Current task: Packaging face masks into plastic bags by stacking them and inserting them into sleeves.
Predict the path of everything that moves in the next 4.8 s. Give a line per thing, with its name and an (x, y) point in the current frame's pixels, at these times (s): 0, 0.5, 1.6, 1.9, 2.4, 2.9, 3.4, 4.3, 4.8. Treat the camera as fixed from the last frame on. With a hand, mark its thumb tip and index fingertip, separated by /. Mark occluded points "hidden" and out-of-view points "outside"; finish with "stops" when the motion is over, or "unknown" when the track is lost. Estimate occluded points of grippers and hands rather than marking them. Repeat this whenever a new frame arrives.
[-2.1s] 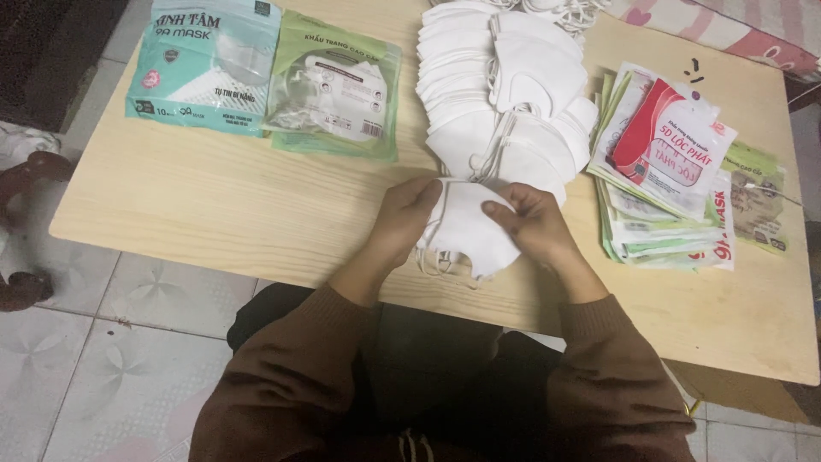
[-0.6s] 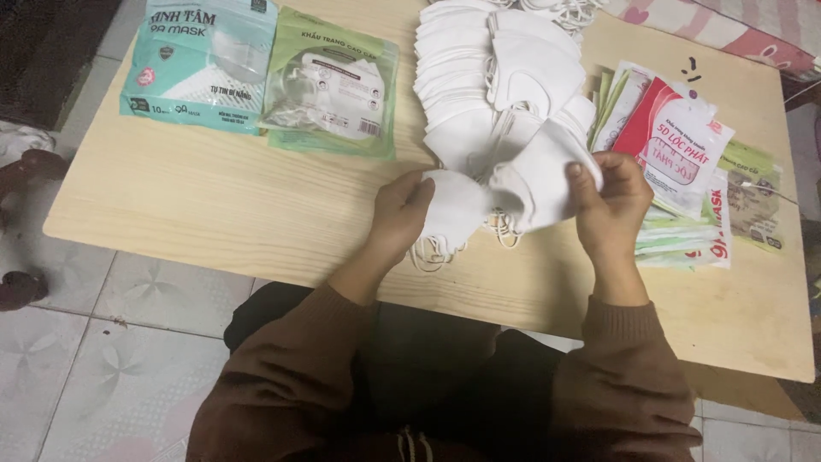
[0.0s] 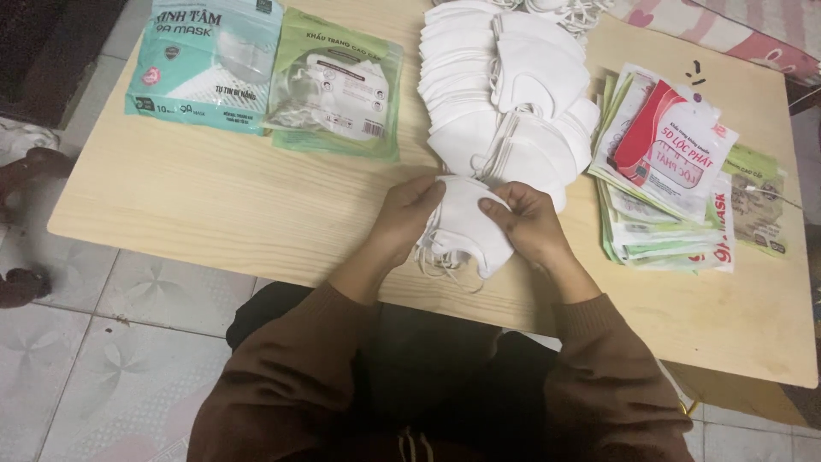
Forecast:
white folded face mask: (534, 160) (534, 160) (483, 226) (473, 230) hidden hidden hidden hidden hidden
white folded face mask: hidden hidden hidden (531, 162) (531, 162) (527, 171) (514, 216) hidden hidden
right hand: (480, 202)/(486, 201) (526, 184)/(538, 163) (492, 198)/(502, 187) (479, 204)/(487, 199) (527, 184)/(537, 164) (534, 185)/(551, 169) (527, 195)/(533, 188) (521, 184)/(530, 172) (534, 190)/(549, 169)

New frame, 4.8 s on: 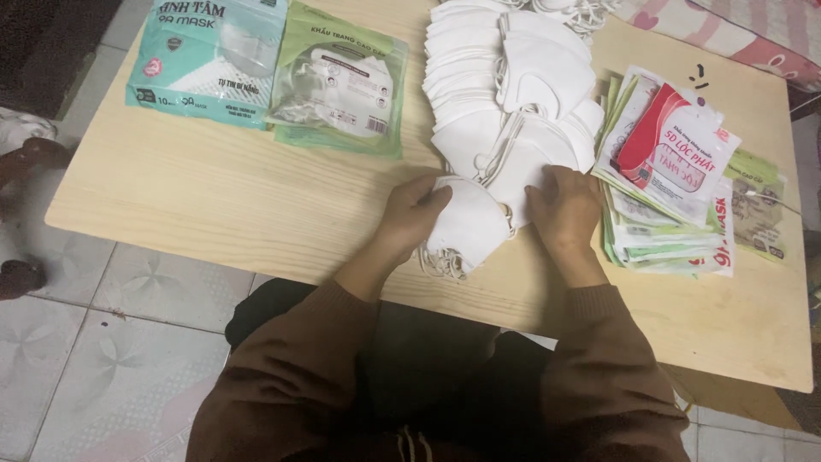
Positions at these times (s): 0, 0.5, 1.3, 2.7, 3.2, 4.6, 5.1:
white folded face mask: (529, 169) (528, 176) (521, 227) (475, 228) hidden hidden hidden
white folded face mask: hidden hidden hidden (536, 160) (536, 160) (479, 220) hidden
left hand: (451, 184)/(448, 183) (445, 188)/(446, 195) (443, 187)/(443, 185) (448, 180)/(448, 178) (449, 202)/(443, 164) (454, 189)/(454, 185) (447, 189)/(447, 185)
right hand: (536, 192)/(552, 170) (540, 188)/(556, 173) (547, 202)/(561, 182) (489, 205)/(491, 203) (514, 184)/(520, 175) (514, 188)/(522, 179) (542, 183)/(573, 154)

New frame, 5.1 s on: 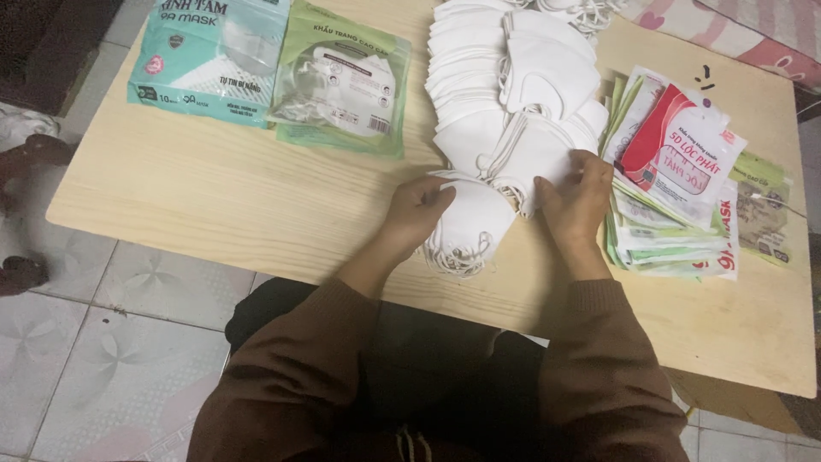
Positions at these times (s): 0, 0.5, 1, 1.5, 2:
white folded face mask: (536, 164) (534, 174) (510, 208) (481, 209) (495, 209)
right hand: (545, 183)/(577, 154) (546, 178)/(565, 169) (522, 194)/(535, 170) (488, 199)/(498, 178) (526, 205)/(554, 184)

